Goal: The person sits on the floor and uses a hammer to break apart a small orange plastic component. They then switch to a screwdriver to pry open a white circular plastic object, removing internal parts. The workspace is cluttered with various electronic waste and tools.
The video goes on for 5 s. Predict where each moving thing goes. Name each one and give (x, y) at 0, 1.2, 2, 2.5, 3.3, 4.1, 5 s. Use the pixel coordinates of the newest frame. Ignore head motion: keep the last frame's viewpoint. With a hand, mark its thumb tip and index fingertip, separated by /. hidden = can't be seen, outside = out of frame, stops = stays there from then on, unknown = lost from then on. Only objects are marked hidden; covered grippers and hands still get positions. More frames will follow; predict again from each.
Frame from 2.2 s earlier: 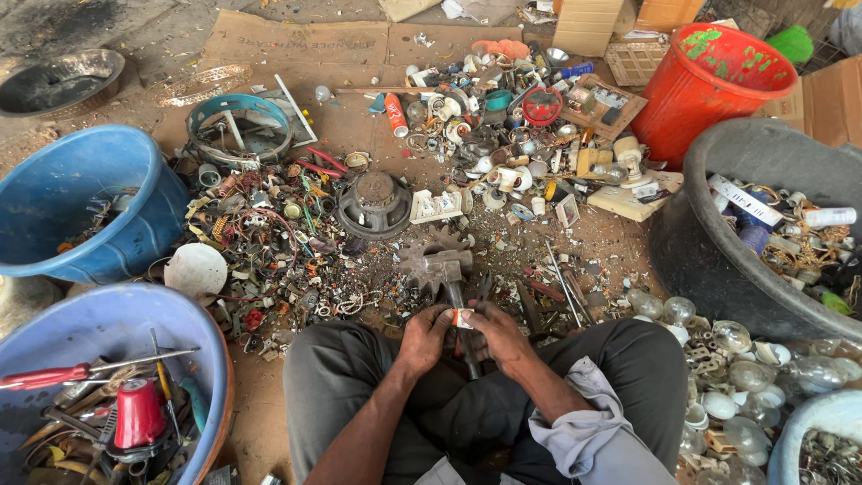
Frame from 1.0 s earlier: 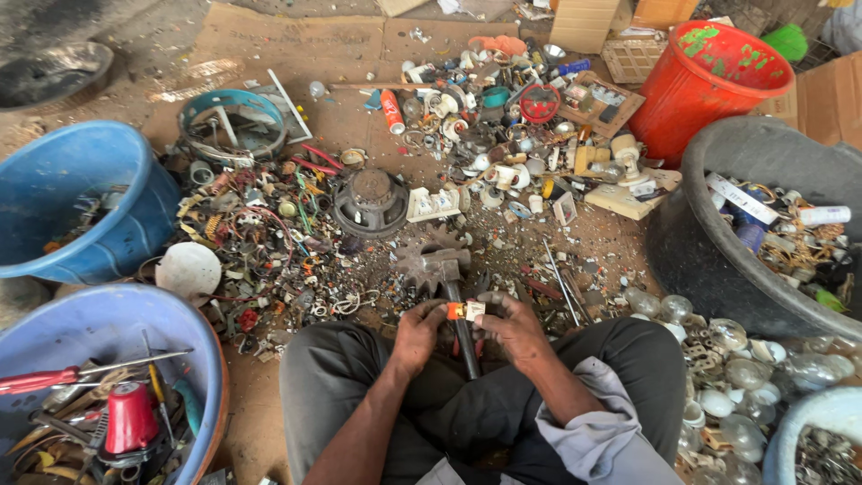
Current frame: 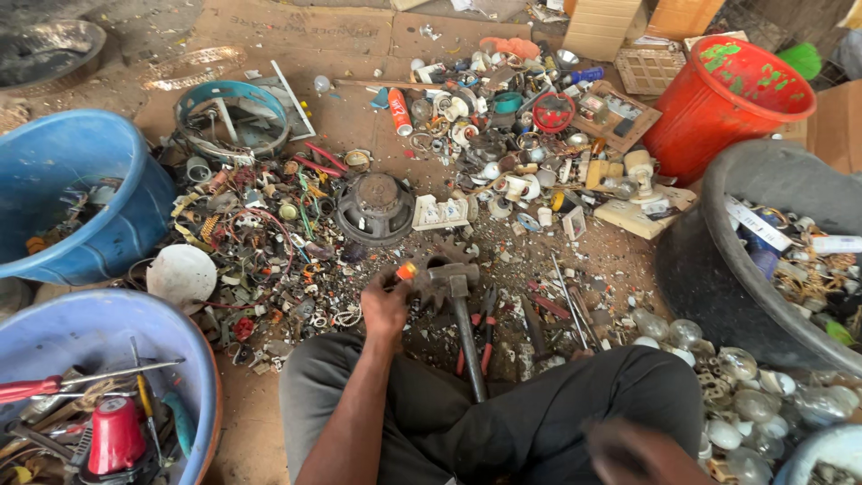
metal hammer: (459, 307) (474, 279) (478, 280) (473, 279) (466, 280) (472, 276) (463, 286)
small orange plastic component: (405, 272) (425, 276) (428, 280) (426, 279) (430, 282) (432, 276) (432, 286)
left hand: (408, 281)/(401, 270) (421, 287)/(417, 268) (417, 289)/(419, 273) (422, 289)/(415, 270) (424, 292)/(421, 273) (424, 292)/(420, 281) (430, 300)/(426, 278)
right hand: (636, 418)/(651, 389) (464, 295)/(478, 279) (470, 295)/(482, 278) (467, 298)/(476, 282) (461, 301)/(471, 276) (468, 300)/(474, 286) (463, 312)/(474, 300)

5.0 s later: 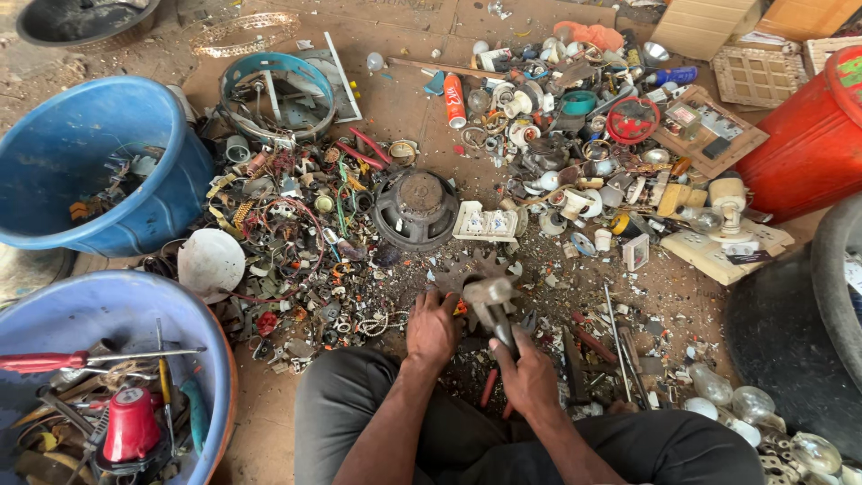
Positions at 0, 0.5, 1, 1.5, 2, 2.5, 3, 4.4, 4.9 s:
metal hammer: (496, 313) (504, 315) (505, 318) (506, 321) (509, 323) (503, 346) stops
small orange plastic component: (461, 307) (458, 306) (456, 303) (455, 305) (454, 300) (475, 337) (482, 380) (514, 379) (513, 379)
left hand: (457, 323)/(455, 297) (456, 318)/(451, 296) (452, 317)/(449, 295) (447, 315)/(449, 293) (450, 312)/(446, 292) (472, 352)/(470, 325) (473, 351)/(488, 356) (506, 377)/(510, 368) (500, 371)/(506, 365)
right hand: (493, 346)/(506, 330) (498, 346)/(513, 317) (498, 345)/(515, 315) (497, 348)/(516, 318) (499, 338)/(498, 333) (502, 348)/(517, 328) (484, 400)/(481, 375) (530, 367)/(524, 363) (524, 366)/(517, 362)

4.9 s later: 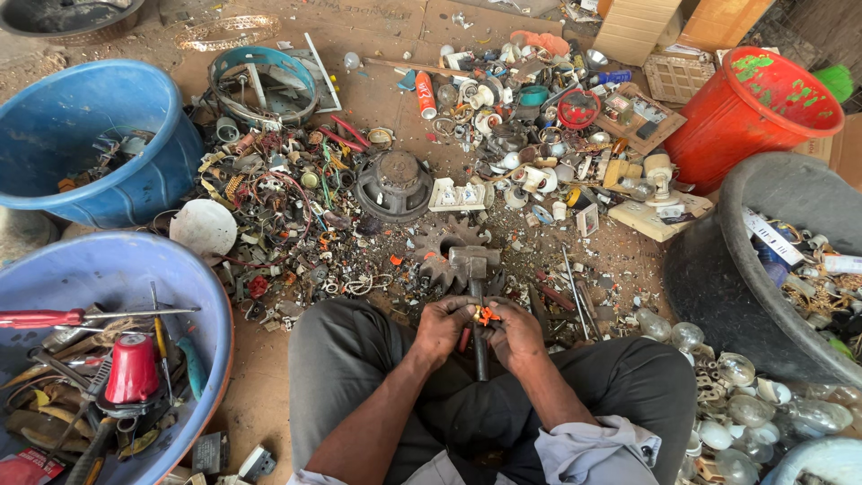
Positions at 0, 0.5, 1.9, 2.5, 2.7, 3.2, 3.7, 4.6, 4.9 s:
small orange plastic component: (485, 315) (475, 310) (481, 313) (474, 305) (474, 306) (473, 312) (468, 302) (474, 306) (477, 309)
left hand: (473, 308)/(478, 304) (463, 298)/(470, 304) (475, 308)/(477, 305) (465, 298)/(470, 300) (466, 300)/(470, 300) (468, 306)/(470, 307) (460, 295)/(468, 296) (469, 301)/(474, 299) (470, 306)/(473, 305)
right hand: (494, 303)/(487, 301) (486, 307)/(481, 303) (490, 302)/(485, 299) (482, 306)/(474, 299) (482, 307)/(473, 300) (477, 312)/(468, 309) (476, 311)/(472, 299) (480, 307)/(474, 307) (484, 309)/(476, 308)

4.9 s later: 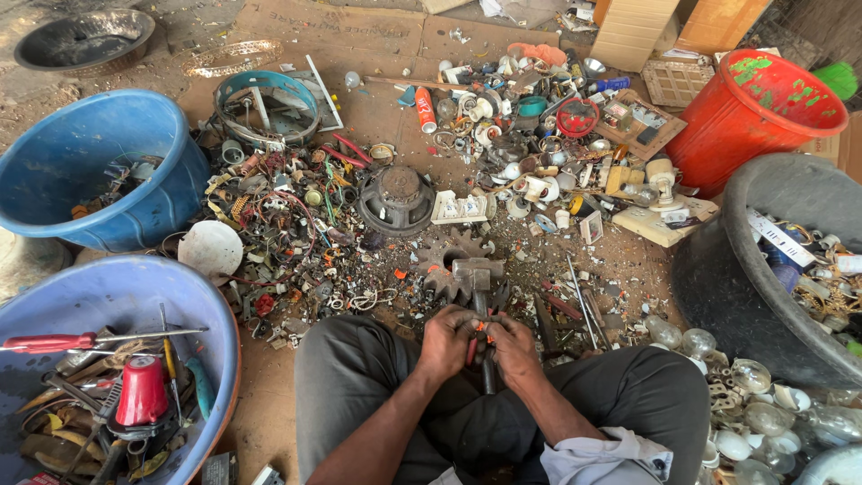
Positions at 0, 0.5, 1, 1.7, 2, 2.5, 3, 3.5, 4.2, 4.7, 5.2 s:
small orange plastic component: (481, 326) (479, 324) (456, 313) (484, 335) (482, 334) (483, 332) (473, 322) (436, 300) (440, 301) (439, 298) (432, 285)
left hand: (474, 323)/(477, 321) (479, 324)/(479, 317) (448, 309)/(456, 303) (473, 326)/(475, 319) (473, 328)/(475, 324) (474, 327)/(475, 320) (464, 316)/(468, 316) (434, 299)/(435, 297) (434, 300)/(438, 300) (434, 298)/(438, 296) (426, 287)/(431, 286)
right hand: (488, 326)/(480, 325) (489, 322)/(491, 323) (488, 327)/(488, 330) (485, 320)/(479, 316) (483, 322)/(475, 319) (486, 318)/(479, 322) (481, 323)/(473, 325) (488, 329)/(474, 307) (491, 320)/(477, 310) (483, 335)/(477, 314) (691, 379)/(693, 365)

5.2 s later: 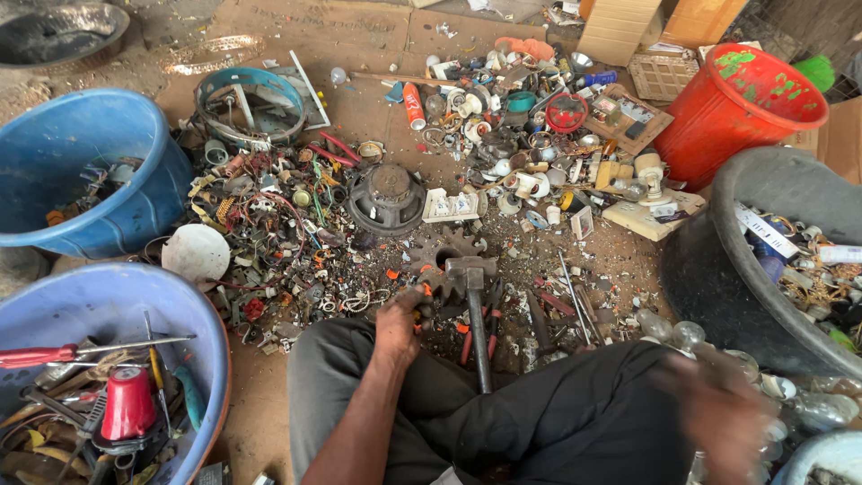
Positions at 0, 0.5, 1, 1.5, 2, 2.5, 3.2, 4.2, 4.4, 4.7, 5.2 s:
metal hammer: (474, 303) (474, 303) (471, 303) (459, 278) (454, 283) (461, 276) (465, 270) (462, 280) (465, 270) (481, 292) (469, 319)
left hand: (420, 290)/(424, 289) (421, 284)/(422, 277) (421, 283)/(416, 267) (423, 286)/(422, 276) (425, 286)/(423, 278) (427, 288)/(424, 286) (427, 285)/(423, 282) (426, 288)/(424, 281) (424, 286)/(424, 282) (427, 279)/(422, 273) (436, 295)/(439, 295)
right hand: (683, 376)/(685, 362) (696, 383)/(708, 366) (459, 313)/(461, 322) (461, 304)/(473, 282) (463, 308)/(471, 281) (464, 305)/(474, 285) (462, 297)/(474, 266) (471, 312)/(476, 284) (469, 296)/(479, 269) (477, 298)/(473, 303) (465, 331)/(470, 327)

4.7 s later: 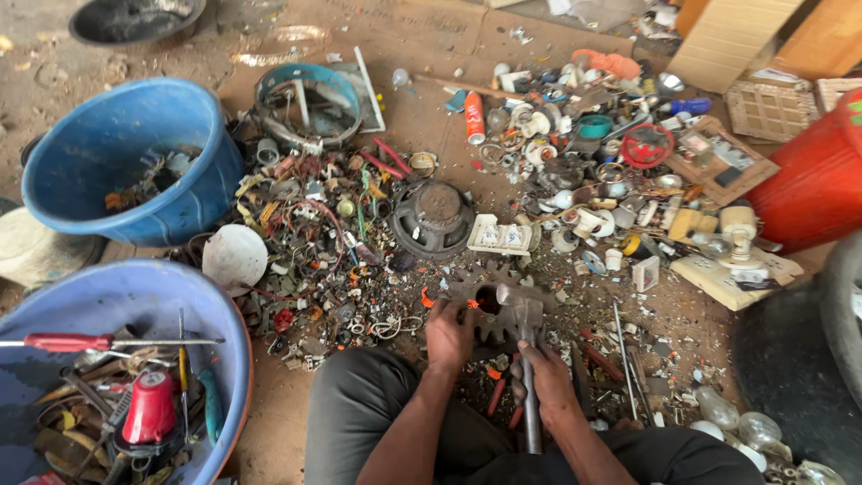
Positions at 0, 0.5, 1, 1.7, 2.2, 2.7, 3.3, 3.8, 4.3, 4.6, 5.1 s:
metal hammer: (525, 337) (509, 363) (515, 370) (515, 370) (515, 370) (515, 370) (513, 347) (500, 337) (524, 327) (497, 332) (538, 340)
small orange plastic component: (471, 304) (480, 332) (525, 392) (471, 404) (466, 387) (497, 386) (465, 310) (466, 318) (474, 315) stops
left hand: (468, 312)/(463, 304) (476, 339)/(479, 340) (517, 404)/(520, 395) (445, 350)/(486, 363) (463, 371)/(473, 351) (490, 368)/(491, 365) (459, 302)/(452, 306) (458, 308)/(455, 311) stops
right hand: (520, 344)/(515, 345) (503, 376)/(508, 371) (526, 402)/(525, 380) (550, 403)/(548, 381) (492, 412)/(497, 383) (508, 396)/(509, 378) (513, 351)/(507, 362) (504, 368)/(516, 333) (512, 362)/(530, 331) (508, 363)/(519, 330) (519, 363)/(534, 326)

